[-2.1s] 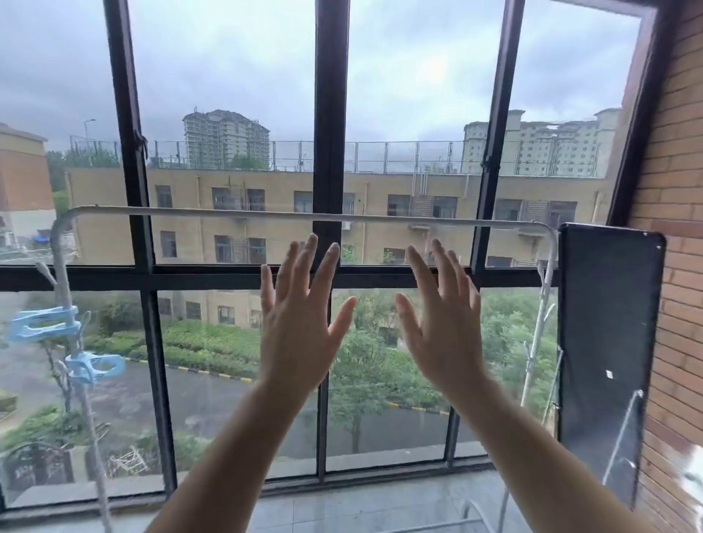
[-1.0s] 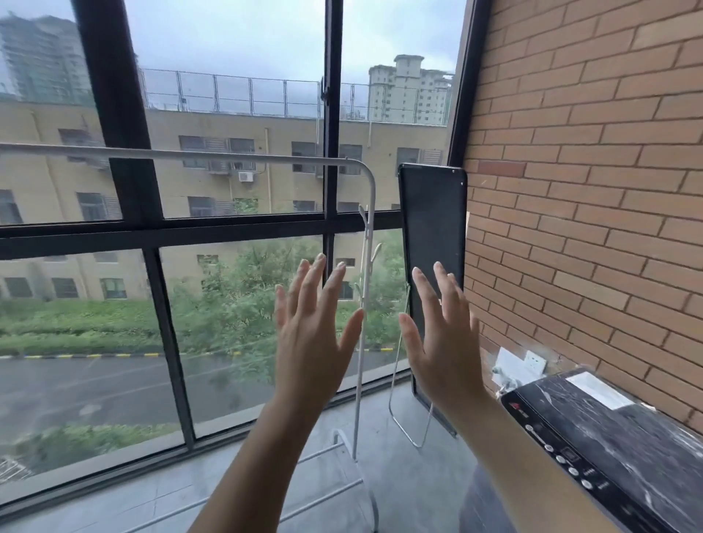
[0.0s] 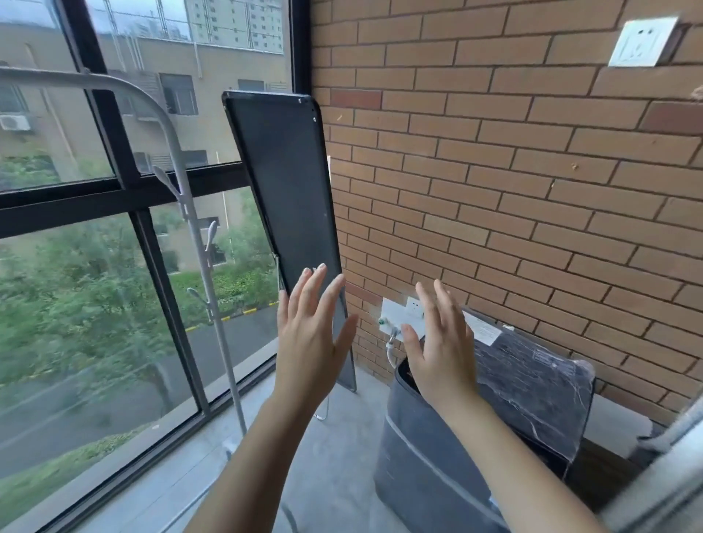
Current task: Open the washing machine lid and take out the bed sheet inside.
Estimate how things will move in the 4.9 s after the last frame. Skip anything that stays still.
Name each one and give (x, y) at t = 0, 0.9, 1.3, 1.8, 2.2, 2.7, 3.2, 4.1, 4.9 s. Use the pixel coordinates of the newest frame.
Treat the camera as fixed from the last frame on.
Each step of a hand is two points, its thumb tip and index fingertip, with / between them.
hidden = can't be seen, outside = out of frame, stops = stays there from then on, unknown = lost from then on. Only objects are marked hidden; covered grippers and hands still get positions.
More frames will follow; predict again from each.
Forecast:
dark translucent washing machine lid: (516, 382) (516, 382) (516, 382) (505, 370) (511, 350) (521, 327) (532, 304) (550, 301) (549, 296)
left hand: (353, 309)/(340, 279) (450, 328)/(438, 317) (447, 344)/(442, 333) (447, 355)/(443, 345) (461, 342)/(459, 330) (479, 305)/(477, 300) (508, 254)/(507, 256) (517, 250)/(524, 232) (506, 265)/(518, 238)
right hand: (407, 321)/(418, 287) (489, 347)/(493, 327) (476, 360)/(479, 348) (473, 364)/(475, 362) (486, 336)/(487, 330) (506, 320)/(503, 304) (542, 267)/(542, 268) (565, 252)/(554, 247) (567, 261)/(558, 252)

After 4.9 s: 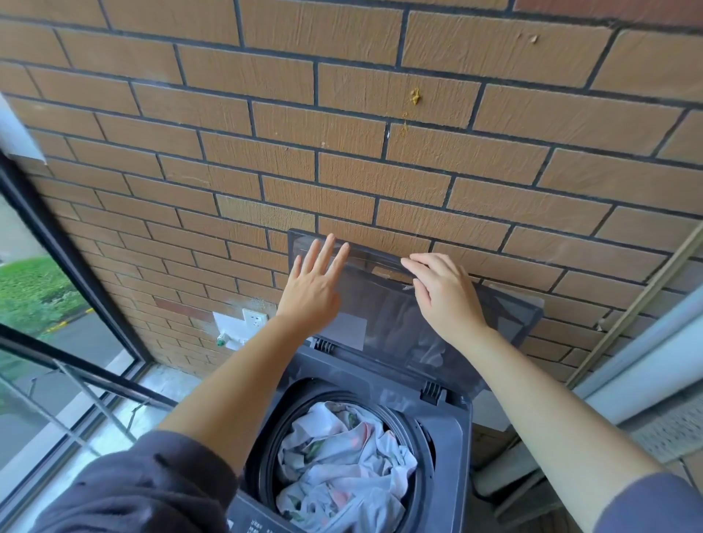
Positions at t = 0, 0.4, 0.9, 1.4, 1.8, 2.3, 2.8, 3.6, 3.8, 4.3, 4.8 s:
pale floral bed sheet: (344, 470) (344, 470) (344, 470) (345, 470) (349, 473) (346, 481) (351, 478) (338, 476) (337, 475) (347, 450) (342, 461)
left hand: (334, 290)/(344, 241) (314, 391)/(320, 352) (310, 457)/(314, 427) (327, 469)/(325, 440) (345, 480)/(333, 455) (340, 505)/(326, 454) (360, 492)/(349, 437) (330, 444)/(334, 446) (327, 410)/(320, 414) (341, 447)/(330, 379) (325, 414)/(324, 409)
right hand: (421, 277)/(407, 260) (398, 383)/(378, 364) (366, 517)/(356, 451) (379, 464)/(374, 469) (368, 431)/(365, 412) (372, 483)/(357, 457) (357, 454)/(353, 452) (344, 490)/(339, 455) (351, 466)/(350, 461) (365, 401)/(358, 401) (331, 410)/(347, 360)

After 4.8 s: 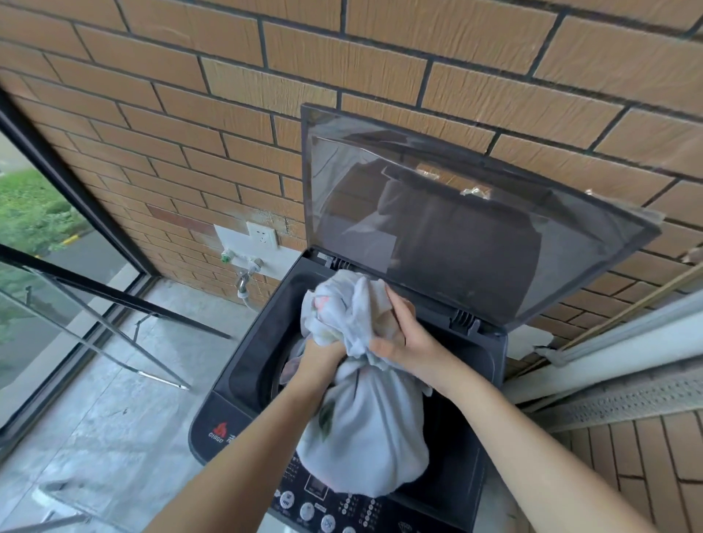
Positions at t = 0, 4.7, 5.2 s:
dark translucent washing machine lid: (453, 220) (399, 380) (386, 387)
right hand: (360, 341)/(375, 283) (359, 442)/(356, 392) (335, 473)/(342, 430)

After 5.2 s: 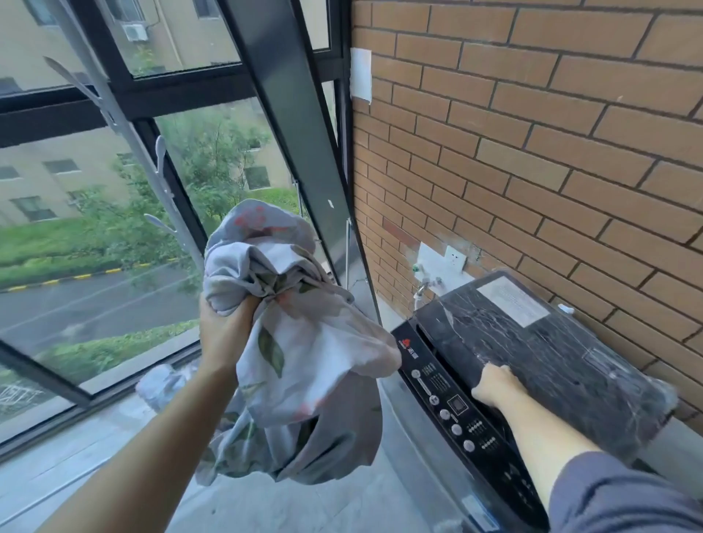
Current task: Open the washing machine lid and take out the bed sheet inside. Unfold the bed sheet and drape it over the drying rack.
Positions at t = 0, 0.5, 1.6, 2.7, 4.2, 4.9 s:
pale floral bed sheet: hidden (290, 354) (109, 285) outside outside outside
right hand: (479, 390)/(490, 375) (444, 382)/(459, 358) (76, 130)/(78, 136) unknown

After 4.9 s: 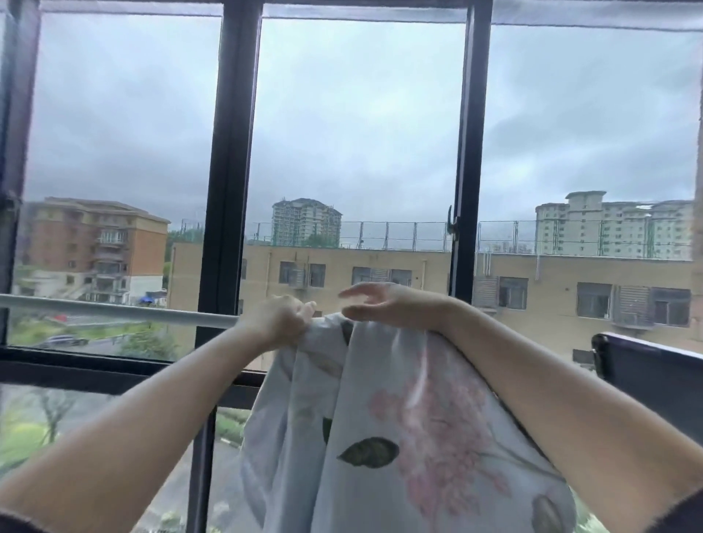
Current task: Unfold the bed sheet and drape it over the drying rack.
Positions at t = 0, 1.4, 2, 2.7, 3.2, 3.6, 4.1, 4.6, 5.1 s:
pale floral bed sheet: (395, 429) (407, 443) (419, 424) (433, 448) (438, 467) (420, 442) (385, 432) (390, 455) (396, 463)
left hand: (313, 300)/(299, 332) (295, 336)/(296, 326) (279, 323)/(277, 326) (324, 333)/(307, 338) (378, 340)/(348, 336) (350, 306)/(341, 312) (348, 316)/(339, 325) (346, 344)/(333, 325) (334, 313)/(335, 299)
right hand: (345, 308)/(339, 299) (359, 310)/(366, 323) (364, 295)/(356, 309) (354, 304)/(360, 320) (439, 338)/(494, 330) (481, 310)/(477, 311) (424, 315)/(429, 321) (447, 344)/(467, 324) (461, 320)/(460, 303)

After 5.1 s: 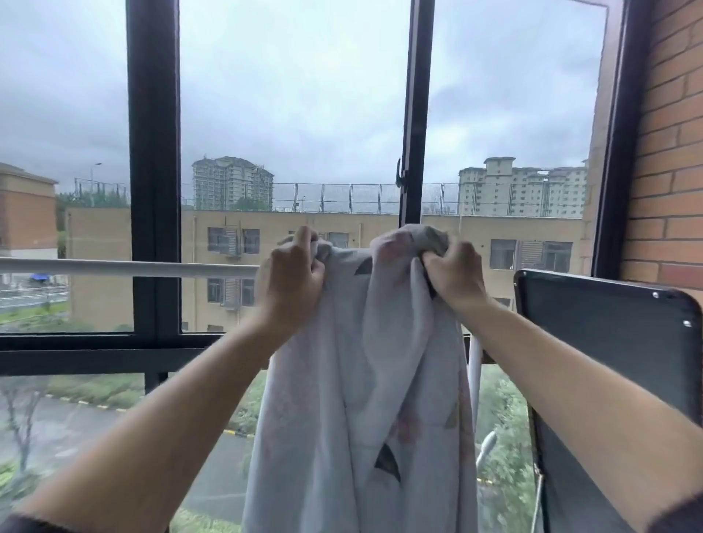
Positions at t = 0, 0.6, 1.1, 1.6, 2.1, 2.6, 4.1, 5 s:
pale floral bed sheet: (365, 390) (362, 411) (356, 491) (356, 491) (356, 491) (365, 419) (345, 393) (265, 343)
left hand: (312, 253)/(313, 239) (314, 266)/(293, 260) outside/(306, 511) outside outside (258, 318)/(241, 309) (175, 237)/(190, 224) (19, 220)/(32, 204)
right hand: (428, 254)/(425, 240) (393, 269)/(396, 258) outside/(388, 498) outside outside (352, 309)/(350, 280) (312, 271)/(295, 263) (175, 213)/(173, 224)

